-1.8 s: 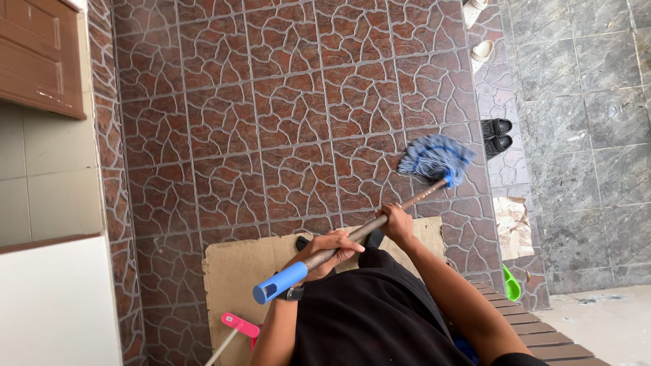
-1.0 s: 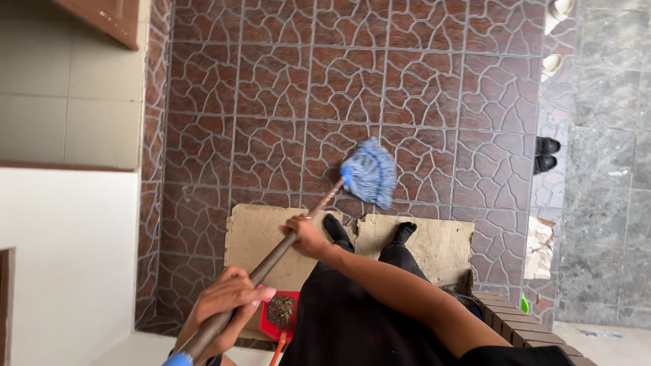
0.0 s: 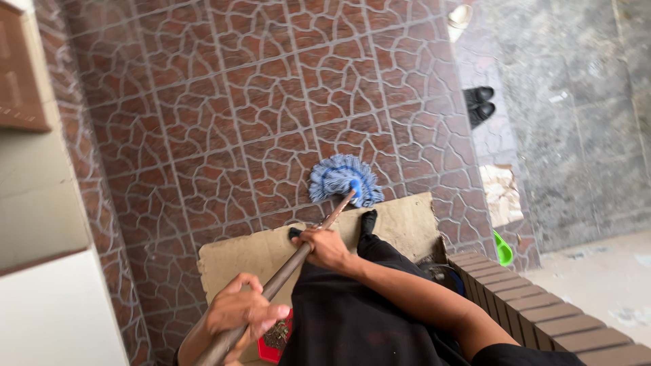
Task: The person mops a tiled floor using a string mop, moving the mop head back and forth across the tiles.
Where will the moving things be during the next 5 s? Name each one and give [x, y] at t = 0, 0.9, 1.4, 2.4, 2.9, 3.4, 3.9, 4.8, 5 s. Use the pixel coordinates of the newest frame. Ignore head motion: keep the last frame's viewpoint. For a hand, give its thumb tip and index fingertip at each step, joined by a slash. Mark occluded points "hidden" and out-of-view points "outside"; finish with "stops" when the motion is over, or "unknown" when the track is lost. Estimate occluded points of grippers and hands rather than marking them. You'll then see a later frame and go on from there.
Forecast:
blue string mop with brown handle: [305, 248] [295, 162] [149, 181] [266, 119] [299, 84] [152, 86] [107, 79] [269, 11] [250, 2]
left hand: [275, 317]/[284, 311] [240, 175]/[247, 168] [74, 222]/[77, 206] [207, 132]/[210, 119] [253, 86]/[258, 80] [69, 87]/[71, 70] [38, 78]/[29, 52] outside outside
right hand: [296, 243]/[302, 245] [304, 164]/[309, 168] [164, 189]/[176, 189] [278, 140]/[277, 134] [310, 99]/[317, 101] [176, 111]/[188, 109] [129, 114]/[142, 114] [288, 45]/[291, 44] [270, 38]/[276, 39]

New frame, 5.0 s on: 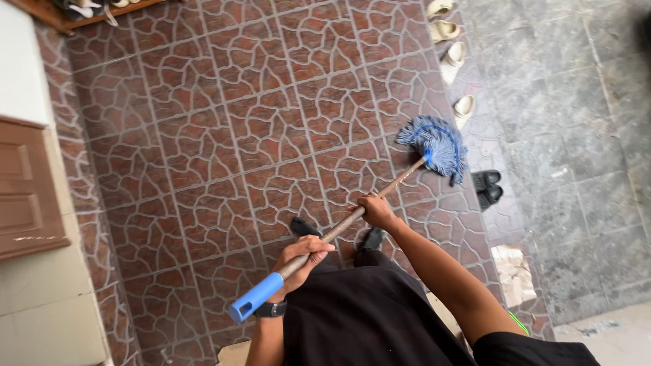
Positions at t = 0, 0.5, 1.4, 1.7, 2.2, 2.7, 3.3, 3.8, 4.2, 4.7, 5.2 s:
blue string mop with brown handle: [358, 212] [230, 231] [250, 201] [320, 157] [327, 141] [202, 157] [195, 160] [286, 127] [335, 100] [237, 93] [159, 102]
left hand: [325, 254]/[330, 249] [164, 293]/[171, 282] [211, 255]/[211, 242] [287, 181]/[289, 173] [292, 155]/[298, 148] [155, 186]/[162, 170] [160, 192]/[158, 177] [253, 151]/[258, 138] [304, 113]/[309, 105] [181, 91]/[186, 78] [136, 109]/[142, 97]
right hand: [354, 211]/[361, 211] [241, 231]/[243, 230] [254, 212]/[260, 208] [327, 169]/[323, 166] [329, 154]/[330, 153] [211, 172]/[221, 171] [202, 178]/[219, 176] [298, 144]/[293, 141] [342, 115]/[342, 114] [247, 115]/[252, 115] [169, 130]/[181, 128]

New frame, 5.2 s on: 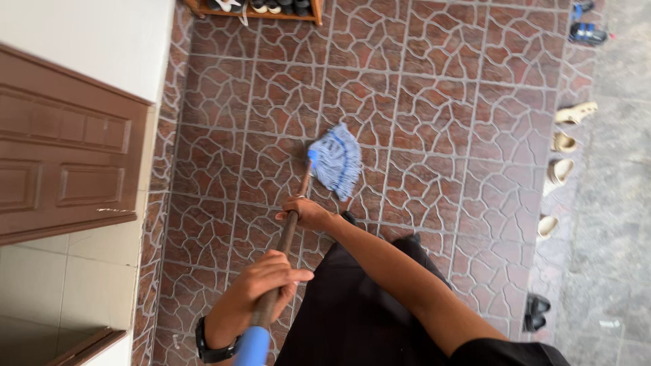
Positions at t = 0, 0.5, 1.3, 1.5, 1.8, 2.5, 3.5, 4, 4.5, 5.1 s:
blue string mop with brown handle: [292, 220] [340, 213] [475, 179] [463, 169] [395, 145] [301, 115] [462, 76] [407, 35] outside outside
left hand: [294, 281]/[306, 276] [341, 279]/[355, 267] [461, 191]/[471, 185] [458, 178]/[468, 172] [381, 153]/[393, 143] [300, 126]/[313, 109] [451, 53]/[459, 48] outside outside outside
right hand: [277, 218]/[287, 216] [319, 217]/[331, 215] [458, 184]/[456, 181] [442, 175]/[445, 178] [378, 158]/[381, 157] [287, 139]/[294, 141] [448, 103]/[448, 101] [390, 74]/[389, 71] [297, 21]/[307, 26] [368, 17]/[371, 16]

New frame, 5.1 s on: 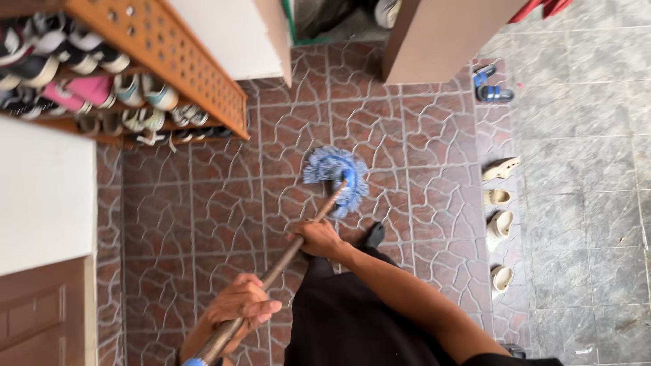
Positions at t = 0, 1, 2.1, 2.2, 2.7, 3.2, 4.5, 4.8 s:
blue string mop with brown handle: [298, 242] [312, 156] [234, 113] [259, 109] [371, 90] [283, 94] [291, 73] [311, 68]
left hand: [271, 315]/[278, 304] [274, 173]/[281, 163] [194, 124]/[195, 106] [218, 121]/[223, 104] [345, 94]/[339, 74] [249, 92]/[242, 78] [274, 89]/[277, 79] [295, 85]/[300, 77]
right hand: [289, 240]/[293, 236] [311, 161]/[317, 163] [250, 138]/[241, 135] [265, 135]/[266, 133] [371, 105]/[373, 106] [291, 114]/[293, 115] [299, 92]/[297, 91] [314, 81]/[318, 79]

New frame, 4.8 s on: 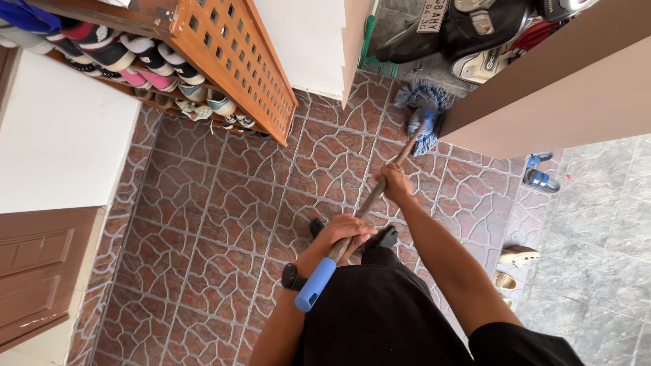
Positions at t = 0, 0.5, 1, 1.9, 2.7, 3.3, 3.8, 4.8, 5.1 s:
blue string mop with brown handle: [381, 185] [300, 218] [284, 271] [417, 295] [255, 292] [286, 358] outside outside outside
left hand: [366, 239]/[373, 232] [282, 302]/[292, 287] [239, 350]/[252, 345] [401, 362]/[405, 357] outside outside outside outside outside
right hand: [375, 175]/[380, 174] [303, 208]/[304, 206] [284, 253]/[289, 252] [405, 271]/[408, 273] [259, 264]/[264, 262] [283, 318]/[293, 317] [386, 342]/[388, 340] outside outside

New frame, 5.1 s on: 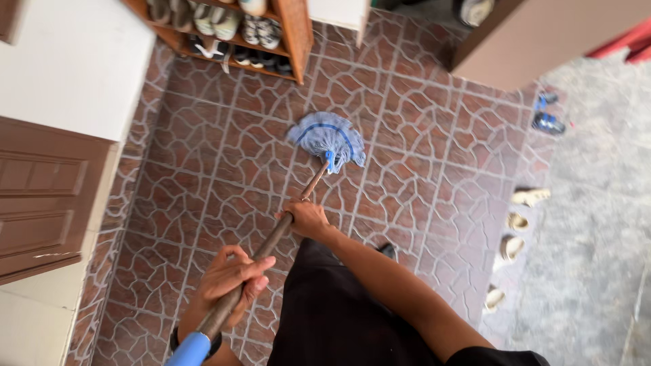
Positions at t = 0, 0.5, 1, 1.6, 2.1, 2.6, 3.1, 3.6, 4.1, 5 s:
blue string mop with brown handle: [286, 220] [400, 237] [452, 254] [315, 265] [268, 321] [380, 326] [427, 348] [308, 354] outside outside
left hand: [270, 281]/[277, 261] [402, 294]/[411, 289] [451, 298]/[457, 293] [296, 340]/[308, 327] outside outside outside outside outside outside
right hand: [278, 216]/[287, 216] [381, 228]/[383, 226] [432, 240]/[438, 244] [311, 243]/[317, 243] [264, 298]/[277, 293] [368, 300]/[369, 297] [413, 317]/[413, 313] [306, 315]/[314, 317] outside [398, 365]/outside

